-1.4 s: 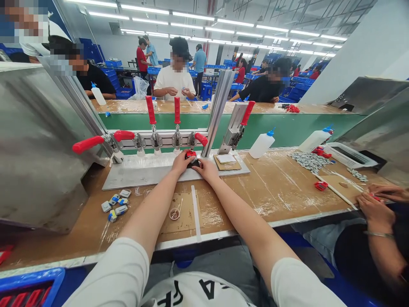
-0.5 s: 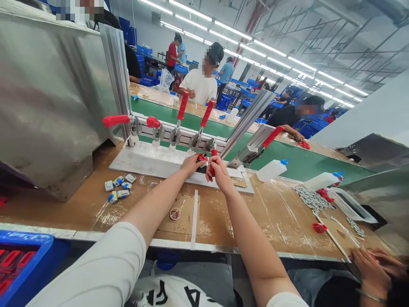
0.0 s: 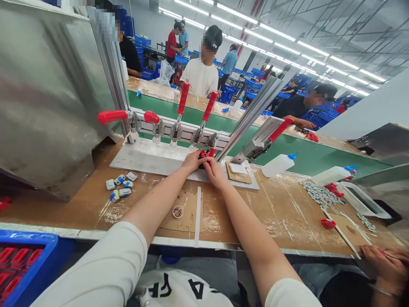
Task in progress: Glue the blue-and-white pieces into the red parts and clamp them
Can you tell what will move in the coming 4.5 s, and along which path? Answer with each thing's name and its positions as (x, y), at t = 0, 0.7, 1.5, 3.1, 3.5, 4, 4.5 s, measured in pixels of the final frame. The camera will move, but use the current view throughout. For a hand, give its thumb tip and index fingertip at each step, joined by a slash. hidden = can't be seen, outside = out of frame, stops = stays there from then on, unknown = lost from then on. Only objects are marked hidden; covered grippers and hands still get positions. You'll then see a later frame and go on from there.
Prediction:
blue-and-white piece: hidden hidden (189, 173) (166, 183) hidden hidden hidden
small batch of red plastic parts: (4, 204) (4, 204) (4, 204) hidden (18, 219) (79, 220) (128, 205)
pile of blue-and-white pieces: (121, 185) (121, 185) (121, 185) (121, 185) (121, 185) (112, 189) (165, 191)
left hand: (206, 159)/(206, 151) (135, 183)/(131, 180) (185, 157)/(187, 175) unknown
right hand: (205, 165)/(203, 163) (181, 213)/(193, 212) (181, 208)/(192, 212) (183, 197)/(184, 197) (144, 195)/(145, 178) (107, 203)/(107, 189) (161, 200)/(158, 189)

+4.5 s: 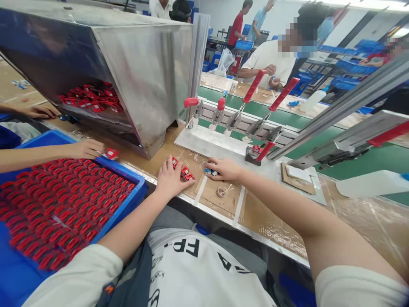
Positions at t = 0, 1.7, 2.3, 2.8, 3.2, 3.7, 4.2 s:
left hand: (193, 181)/(181, 164) (80, 226)/(66, 209) (85, 228)/(73, 213) (84, 229)/(74, 216) (87, 223)/(74, 217) (86, 223)/(79, 215) (86, 223)/(72, 221)

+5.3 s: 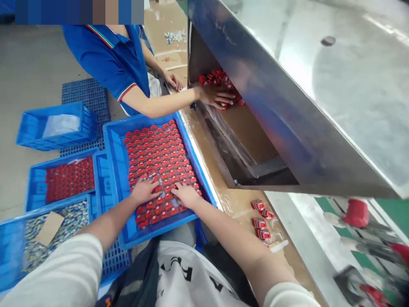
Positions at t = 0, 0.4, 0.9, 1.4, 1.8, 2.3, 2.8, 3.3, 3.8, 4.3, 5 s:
handful of red plastic parts: (148, 185) (152, 185) (160, 170) hidden hidden hidden hidden hidden hidden hidden hidden
handful of red plastic parts: (181, 191) (182, 190) (186, 178) hidden hidden hidden hidden hidden hidden hidden hidden
left hand: (161, 193)/(159, 187) (158, 193)/(160, 188) (168, 166)/(166, 168) unknown
right hand: (179, 201)/(173, 193) (177, 197)/(174, 194) (187, 172)/(190, 168) (254, 154)/(252, 145) (187, 202)/(197, 188) (187, 193)/(187, 186) (191, 191)/(185, 183) (190, 192)/(186, 187) (188, 202)/(185, 189) (186, 200)/(182, 191) (174, 204)/(175, 189)

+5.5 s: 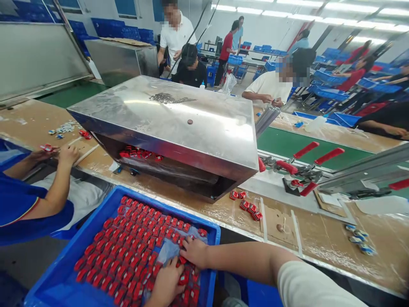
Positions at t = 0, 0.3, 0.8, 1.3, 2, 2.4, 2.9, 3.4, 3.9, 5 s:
handful of red plastic parts: (185, 246) (184, 250) (194, 194) hidden hidden hidden hidden hidden hidden hidden
handful of red plastic parts: hidden hidden hidden (193, 268) (193, 265) (192, 274) (186, 263) hidden hidden hidden
handful of red plastic parts: hidden hidden hidden hidden hidden hidden hidden (172, 234) (177, 234) (178, 243)
right hand: (193, 269)/(182, 253) (189, 271)/(180, 259) (187, 193)/(190, 190) (192, 263)/(188, 255) (198, 283)/(190, 258) (199, 283)/(192, 268) (185, 282)/(183, 259) (180, 201)/(177, 195) (180, 252)/(169, 233) (183, 252)/(171, 240)

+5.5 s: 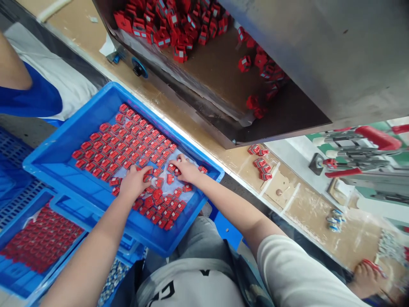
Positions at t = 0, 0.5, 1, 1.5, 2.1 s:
handful of red plastic parts: (174, 168) (256, 81) hidden hidden hidden
handful of red plastic parts: (144, 177) (147, 175) (137, 171) (259, 89) hidden
left hand: (150, 179)/(151, 167) (152, 181)/(152, 169) (141, 169)/(138, 162) (230, 95)/(235, 94) (186, 197)/(187, 186)
right hand: (178, 176)/(169, 163) (265, 90)/(264, 81) (191, 189)/(189, 177) (198, 175)/(192, 173) (197, 175)/(194, 174)

